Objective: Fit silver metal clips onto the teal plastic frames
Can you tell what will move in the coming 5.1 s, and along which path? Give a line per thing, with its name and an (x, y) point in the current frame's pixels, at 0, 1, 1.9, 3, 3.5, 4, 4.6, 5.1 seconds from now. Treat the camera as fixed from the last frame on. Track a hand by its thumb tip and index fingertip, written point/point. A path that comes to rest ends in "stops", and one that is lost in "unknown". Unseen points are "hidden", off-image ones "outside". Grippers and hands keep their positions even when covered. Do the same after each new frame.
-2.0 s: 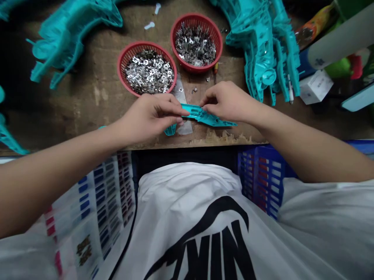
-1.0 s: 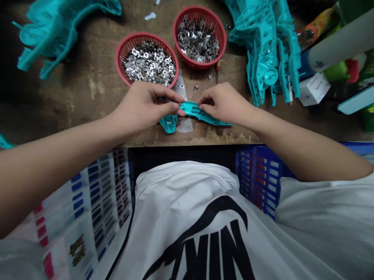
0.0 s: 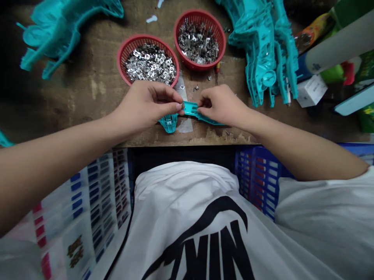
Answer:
teal plastic frame: (171, 118) (176, 115) (173, 126) (175, 116) (175, 116) (175, 117) (172, 118) (175, 117)
small orange screwdriver: (217, 70) (217, 70) (217, 70) (215, 74) (214, 77) (208, 80) (196, 111) (197, 111)
left hand: (190, 107)/(182, 105) (181, 129)/(191, 119) (177, 131)/(188, 130) (172, 122)/(183, 119) (173, 123)/(186, 117) (175, 122)/(185, 120) (177, 115)/(178, 114) (179, 119)/(188, 113)
right hand: (195, 111)/(195, 109) (199, 105)/(194, 108) (194, 116)/(191, 120) unknown

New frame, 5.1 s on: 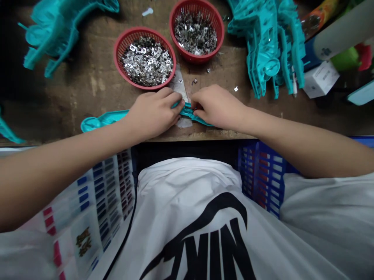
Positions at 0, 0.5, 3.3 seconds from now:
small orange screwdriver: (196, 105) (194, 106) (208, 80)
left hand: (178, 114)/(188, 108) (180, 113)/(183, 115) (180, 114)/(184, 107)
right hand: (195, 111)/(192, 113) (195, 111)/(192, 114) (195, 91)/(195, 90)

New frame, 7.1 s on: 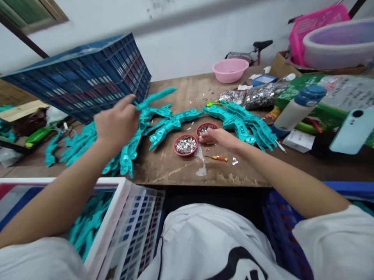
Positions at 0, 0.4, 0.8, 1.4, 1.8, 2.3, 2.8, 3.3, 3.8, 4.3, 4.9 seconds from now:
teal plastic frame: (140, 106) (174, 154) (196, 174) (204, 175) (198, 168) (198, 167) (198, 167) (198, 167) (197, 167) (194, 170) (193, 170)
left hand: (139, 110)/(137, 113) (188, 191)/(195, 184) (182, 180)/(190, 167) (196, 180)/(200, 174) (198, 171)/(203, 164) (189, 150)/(188, 152) unknown
right hand: (199, 129)/(196, 138) (204, 177)/(199, 173) (209, 162)/(212, 163) (214, 133)/(214, 133) (212, 132)/(213, 132) (213, 130)/(213, 129) (215, 131)/(213, 129) (210, 132)/(209, 135) (222, 176)/(222, 177) (211, 161)/(208, 162) (206, 162)/(207, 166)

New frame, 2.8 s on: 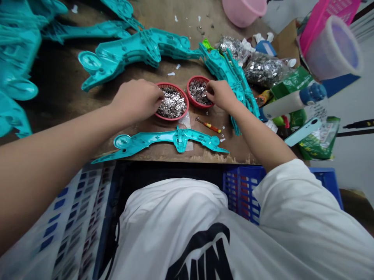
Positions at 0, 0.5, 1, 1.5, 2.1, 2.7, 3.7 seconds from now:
teal plastic frame: (180, 138) (180, 138) (177, 137) (172, 141) (170, 140) stops
right hand: (206, 94)/(203, 91) (208, 96)/(202, 99) (212, 155)/(209, 155) (201, 136)/(196, 136) (194, 136)/(191, 138) stops

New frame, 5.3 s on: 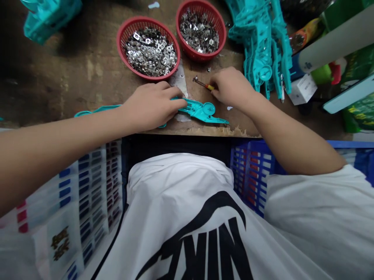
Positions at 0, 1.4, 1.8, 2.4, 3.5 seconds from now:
small orange screwdriver: (209, 87) (198, 105) (197, 107) (201, 101) (210, 80)
left hand: (174, 109)/(185, 109) (177, 106)/(176, 105) (175, 109)/(180, 104) (178, 110)/(180, 107) (180, 98)/(180, 103)
right hand: (204, 91)/(212, 92) (190, 112)/(196, 111) (196, 112)/(200, 115) (199, 106)/(199, 106) (200, 89)/(192, 87)

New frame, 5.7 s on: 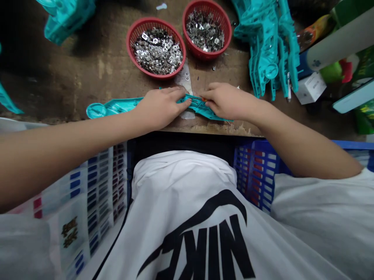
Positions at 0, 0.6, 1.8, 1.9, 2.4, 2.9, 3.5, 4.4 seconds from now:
small orange screwdriver: (203, 100) hidden (215, 74) (208, 79) (202, 90) (212, 76) (212, 69) (212, 69)
left hand: (181, 107)/(191, 105) (182, 104)/(186, 102) (185, 107)/(191, 104) (185, 107)/(190, 104) (184, 108)/(190, 104) (184, 106)/(198, 106) (185, 109)/(193, 105) (116, 76)/(117, 64)
right hand: (198, 105)/(199, 103) (203, 111)/(199, 104) (209, 77)/(203, 74) (206, 83)/(197, 76) (199, 92)/(194, 85) (211, 83)/(202, 74) (201, 104)/(201, 106) (204, 111)/(202, 91)

